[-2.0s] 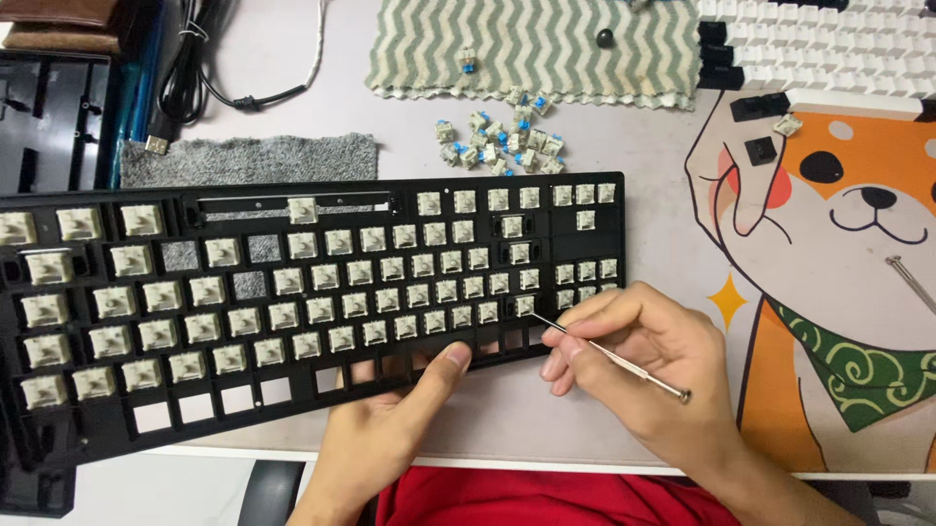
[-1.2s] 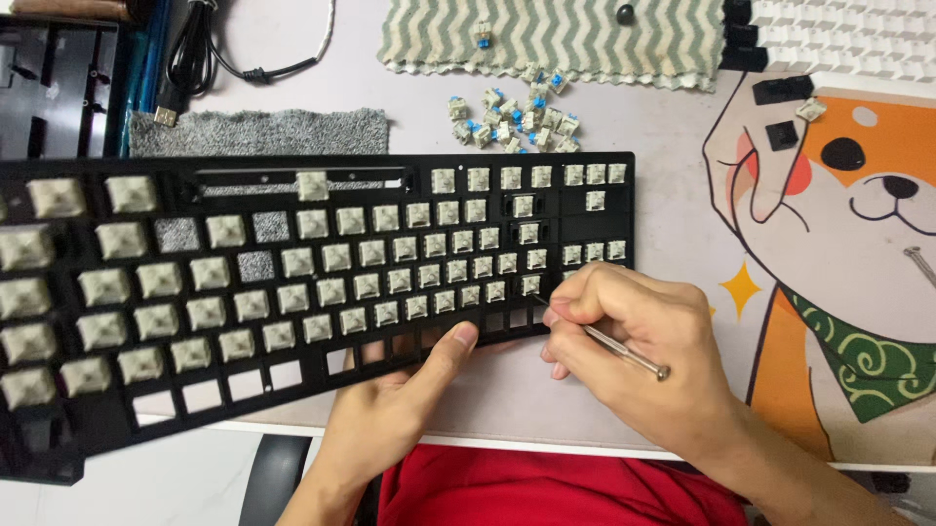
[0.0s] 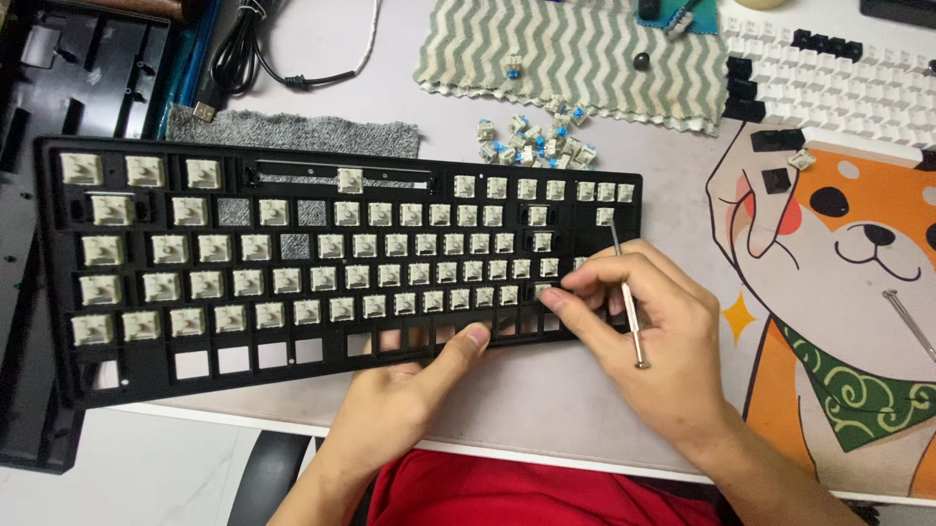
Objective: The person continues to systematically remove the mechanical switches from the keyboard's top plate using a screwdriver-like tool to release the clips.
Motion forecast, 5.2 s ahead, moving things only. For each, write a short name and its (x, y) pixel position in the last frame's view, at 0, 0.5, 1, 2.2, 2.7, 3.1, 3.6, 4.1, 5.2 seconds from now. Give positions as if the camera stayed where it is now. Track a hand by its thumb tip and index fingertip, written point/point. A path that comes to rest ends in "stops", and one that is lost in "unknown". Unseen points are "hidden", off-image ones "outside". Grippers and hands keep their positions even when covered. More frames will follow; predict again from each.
black keyboard plate: (355, 267) (354, 261) (352, 267) (340, 291) (343, 286) (340, 284) (345, 291) (259, 236) (347, 269)
small silver screwdriver: (627, 297) (699, 289) (675, 290) (704, 282) (706, 282) (715, 286) (716, 280) (675, 291) (699, 33)
white switch with blue stem: (584, 266) (583, 269) (584, 273) (581, 278) (582, 275) (584, 276) (592, 279) (501, 179) (556, 247)
white switch with blue stem: (585, 190) (586, 193) (589, 198) (590, 200) (590, 199) (593, 200) (605, 202) (477, 72) (546, 165)
white switch with blue stem: (605, 191) (607, 194) (610, 198) (612, 200) (614, 198) (615, 200) (626, 203) (512, 65) (572, 163)
left hand: (481, 341)/(492, 342) (484, 344)/(409, 404) (480, 351)/(421, 411) (463, 370)/(473, 368) (473, 353)/(480, 345) (479, 352)/(481, 381) (483, 357)/(495, 347) (373, 298)/(336, 224) (444, 336)/(403, 319)
right hand: (549, 297)/(569, 295) (612, 295)/(636, 288) (591, 306)/(618, 303) (617, 308)/(691, 311) (613, 306)/(693, 310) (635, 318)/(700, 318) (633, 315)/(706, 309) (588, 342)/(648, 316) (635, 0)/(675, 46)

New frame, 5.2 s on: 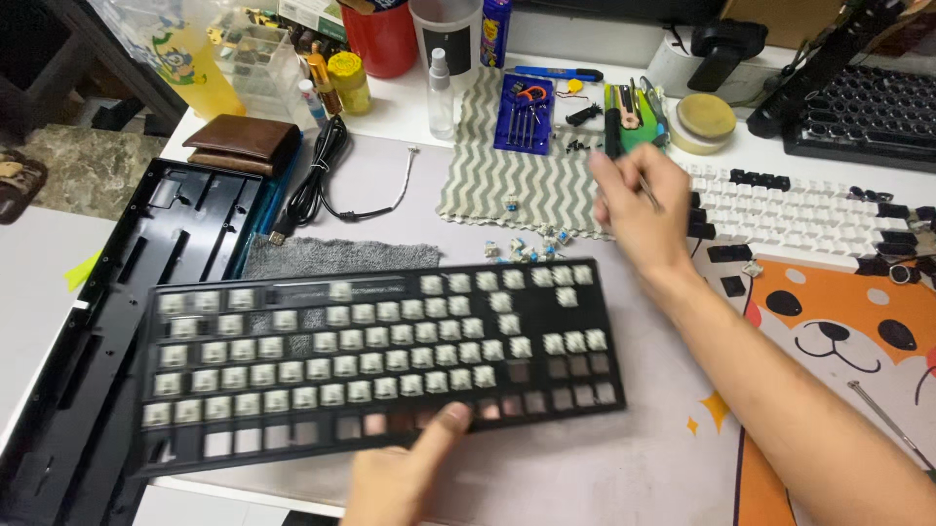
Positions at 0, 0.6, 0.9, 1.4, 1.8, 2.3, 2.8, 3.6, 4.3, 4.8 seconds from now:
black keyboard plate: (377, 362) (451, 378) (463, 365) (484, 371) (487, 373) (486, 372) (434, 362) (416, 389) stops
small silver screwdriver: (643, 187) (683, 207) (702, 261) (620, 191) (549, 157) (576, 172) (656, 197) (684, 422) (671, 433) (684, 436)
white switch with blue stem: (553, 343) (613, 389) (627, 393) (634, 393) (636, 392) (629, 420) (603, 377) (596, 389) (598, 396) (600, 396)
white switch with blue stem: (541, 276) (605, 324) (622, 330) (630, 330) (630, 327) (644, 349) (598, 310) (593, 327) (597, 333) (599, 333)
white switch with blue stem: (562, 275) (625, 325) (640, 332) (648, 333) (649, 331) (666, 357) (617, 312) (612, 327) (615, 334) (617, 334)
left hand: (459, 422)/(422, 408) (517, 448)/(488, 440) (539, 441)/(511, 430) (549, 442)/(538, 416) (558, 438)/(520, 400) (548, 437)/(527, 383) (535, 425)/(527, 441) (533, 439)/(515, 437) (533, 448)/(499, 427) (535, 450)/(499, 416)
right hand: (596, 166)/(628, 196) (632, 212)/(664, 235) (645, 281)/(675, 278) (582, 204)/(601, 208) (538, 173)/(533, 172) (558, 184)/(551, 183) (610, 199)/(581, 198) (649, 418)/(661, 417) (633, 427)/(654, 434) (637, 423)/(656, 432)

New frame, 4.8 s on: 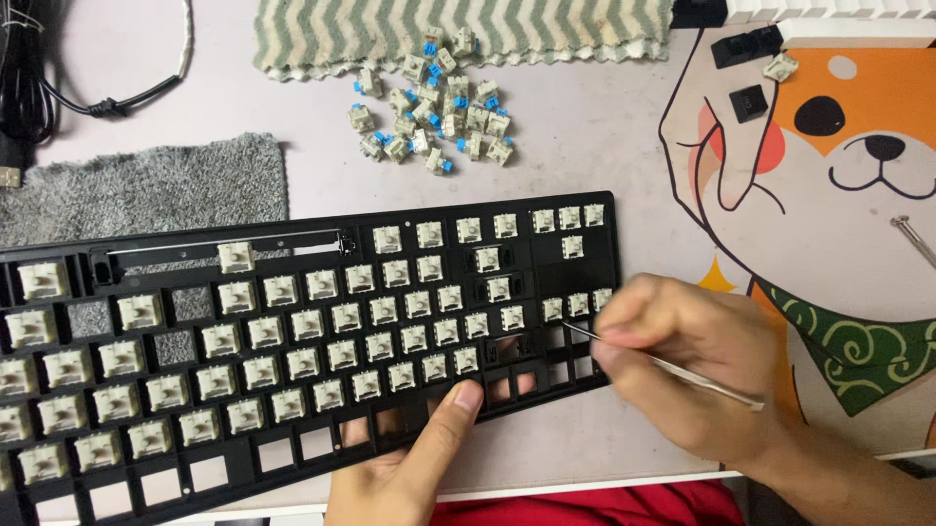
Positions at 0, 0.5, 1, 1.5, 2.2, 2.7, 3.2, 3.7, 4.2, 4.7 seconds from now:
black keyboard plate: (292, 365) (298, 362) (300, 360) (299, 358) (303, 361) (294, 373) (290, 375) (286, 380) (305, 349) (278, 335)
small silver screwdriver: (665, 365) (685, 354) (673, 347) (715, 336) (708, 324) (714, 331) (687, 352) (683, 360) (754, 364) (697, 344)
white switch with blue stem: (569, 218) (571, 219) (566, 221) (567, 217) (566, 216) (572, 215) (576, 215) (577, 214) (577, 200) (581, 207)
left hand: (470, 403)/(425, 355) (471, 405)/(421, 359) (468, 404)/(409, 357) (471, 401)/(400, 350) (473, 406)/(389, 351) (476, 410)/(419, 379) (480, 414)/(439, 392) (482, 408)/(452, 403) (448, 402)/(436, 358) (472, 392)/(483, 357)
right hand: (600, 352)/(627, 363) (628, 337)/(655, 353) (630, 344)/(648, 357) (673, 329)/(700, 345) (670, 318)/(710, 349) (668, 317)/(683, 336) (625, 342)/(651, 354) (615, 342)/(651, 361) (668, 321)/(641, 274) (593, 325)/(567, 298)

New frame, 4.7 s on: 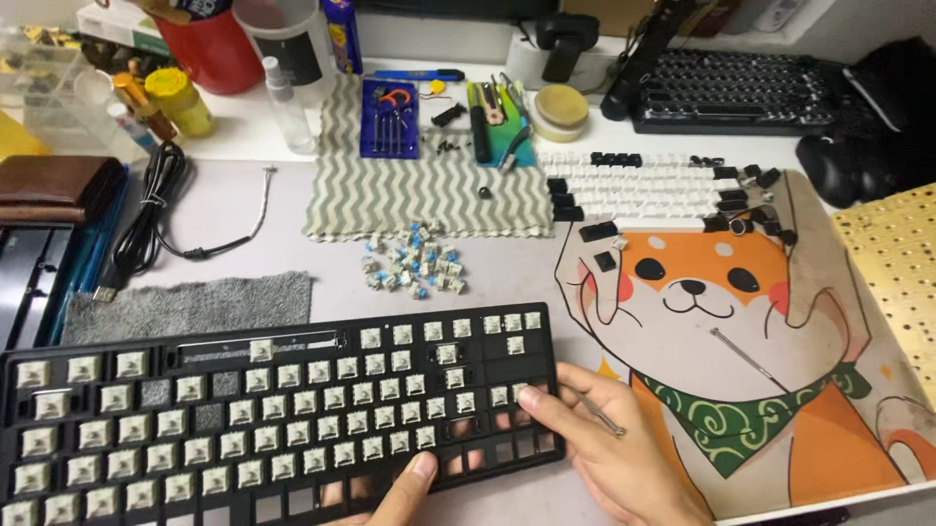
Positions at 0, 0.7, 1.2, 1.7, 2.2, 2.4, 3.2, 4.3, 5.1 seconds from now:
black keyboard plate: (290, 416) (311, 420) (327, 416) (331, 411) (340, 409) (295, 408) (29, 439) (72, 412) (318, 421)
small silver screwdriver: (597, 412) (600, 401) (599, 407) (600, 405) (599, 393) (626, 373) (477, 322) (493, 339) (670, 319)
white switch with blue stem: (499, 396) (502, 388) (512, 404) (516, 405) (526, 391) (564, 351) (460, 348) hidden hidden
white switch with blue stem: (493, 324) (495, 318) (509, 332) (511, 332) (487, 318) (440, 300) (307, 281) (362, 293) (503, 342)
white switch with blue stem: (513, 321) (516, 317) (533, 331) (535, 332) (511, 316) (464, 296) (334, 278) (383, 291) (525, 341)
left hand: (439, 466)/(448, 441) (428, 459)/(410, 424) (435, 471)/(451, 438) (437, 470)/(444, 435) (415, 465)/(406, 406) (373, 460)/(354, 395) (222, 453)/(266, 434) (291, 443)/(312, 435) (443, 471)/(466, 488)
right hand: (526, 401)/(508, 385) (535, 403)/(531, 368) (518, 408)/(518, 391) (522, 417)/(525, 393) (551, 402)/(528, 365) (574, 352)/(554, 338) (481, 351)/(479, 333) (454, 260)/(454, 245) (666, 338)/(655, 317)

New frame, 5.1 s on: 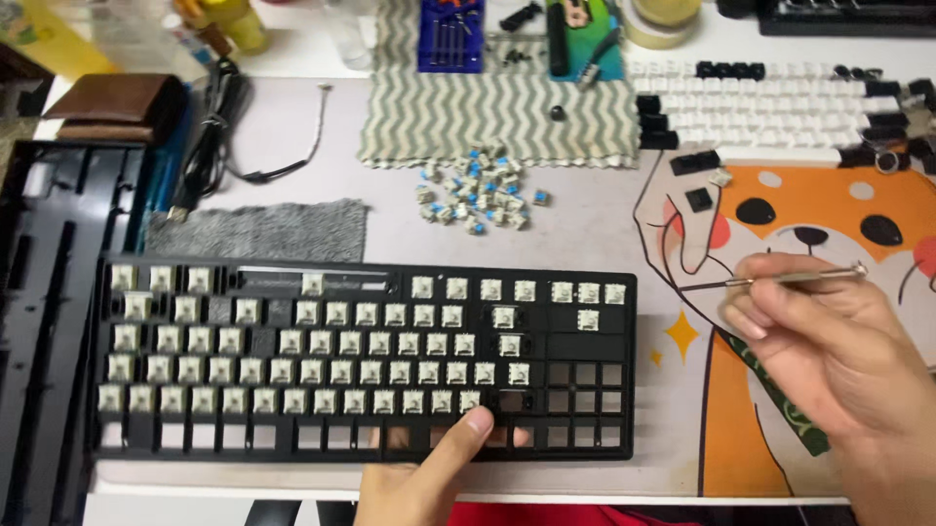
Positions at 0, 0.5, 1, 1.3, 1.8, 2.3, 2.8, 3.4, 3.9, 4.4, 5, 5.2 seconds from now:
black keyboard plate: (366, 359) (449, 384) (441, 367) (436, 375) (421, 377) (420, 376) (422, 371) (413, 368) (416, 375) stops
small silver screwdriver: (775, 279) (701, 286) (700, 312) (683, 335) (679, 338) (691, 354) (671, 330) (657, 310) (643, 317) stops
white switch with blue stem: (563, 292) (582, 315) (576, 312) (576, 314) (574, 319) (582, 319) (582, 313) (580, 312) stops
white switch with blue stem: (589, 292) (606, 315) (598, 311) (599, 313) (598, 318) (605, 317) (606, 309) (602, 309) (600, 307) stops
left hand: (491, 416)/(513, 434) (523, 446)/(522, 417) (582, 461)/(591, 500) (587, 480)/(533, 367) (570, 466)/(555, 355) (576, 457)/(563, 360) (574, 442)/(559, 352) (573, 437)/(558, 351) (566, 456)/(569, 325) (562, 468)/(565, 325) stops
right hand: (763, 300)/(753, 275) (701, 288)/(684, 303) (684, 332)/(684, 332) (664, 353)/(663, 346) (653, 349)/(661, 342) (670, 361)/(674, 356) (646, 338)/(665, 337) (635, 315)/(647, 310) (630, 332)/(637, 323) (629, 332)/(632, 326) (624, 335)/(630, 329) (619, 331)/(625, 330)

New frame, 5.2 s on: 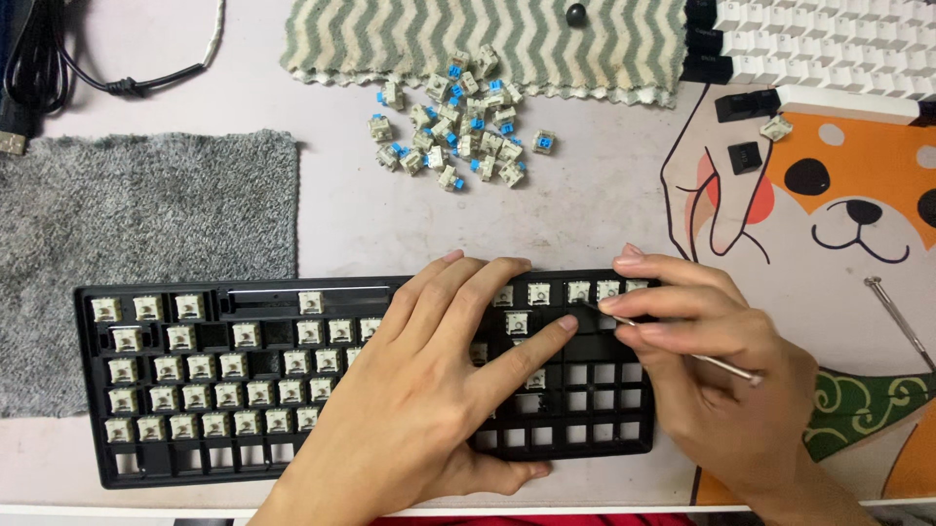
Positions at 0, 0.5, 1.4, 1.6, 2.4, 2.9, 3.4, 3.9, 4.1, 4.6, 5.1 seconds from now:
small silver screwdriver: (680, 342) (754, 328) (751, 366) (793, 323) (731, 350) (818, 376) (702, 298) (722, 306) (726, 305) (740, 327) (737, 331)
white switch with blue stem: (578, 292) (557, 236) stops
white switch with blue stem: (607, 291) (611, 293) (595, 207) stops
left hand: (541, 476)/(568, 321) (550, 480)/(573, 327) (563, 468)/(584, 335) (563, 470)/(577, 329) (563, 471)/(576, 329) (562, 477)/(574, 322) (557, 480)/(581, 334) (553, 486)/(579, 346) stops
right hand: (635, 335)/(649, 342) (709, 318)/(739, 323) (684, 337)/(694, 344) (748, 308)/(781, 318) (690, 323)/(676, 341) (753, 348)/(748, 359) (659, 314)/(640, 273) (651, 307)/(624, 279) (653, 304)/(615, 312) (646, 325)/(628, 282) (646, 320)/(626, 265)

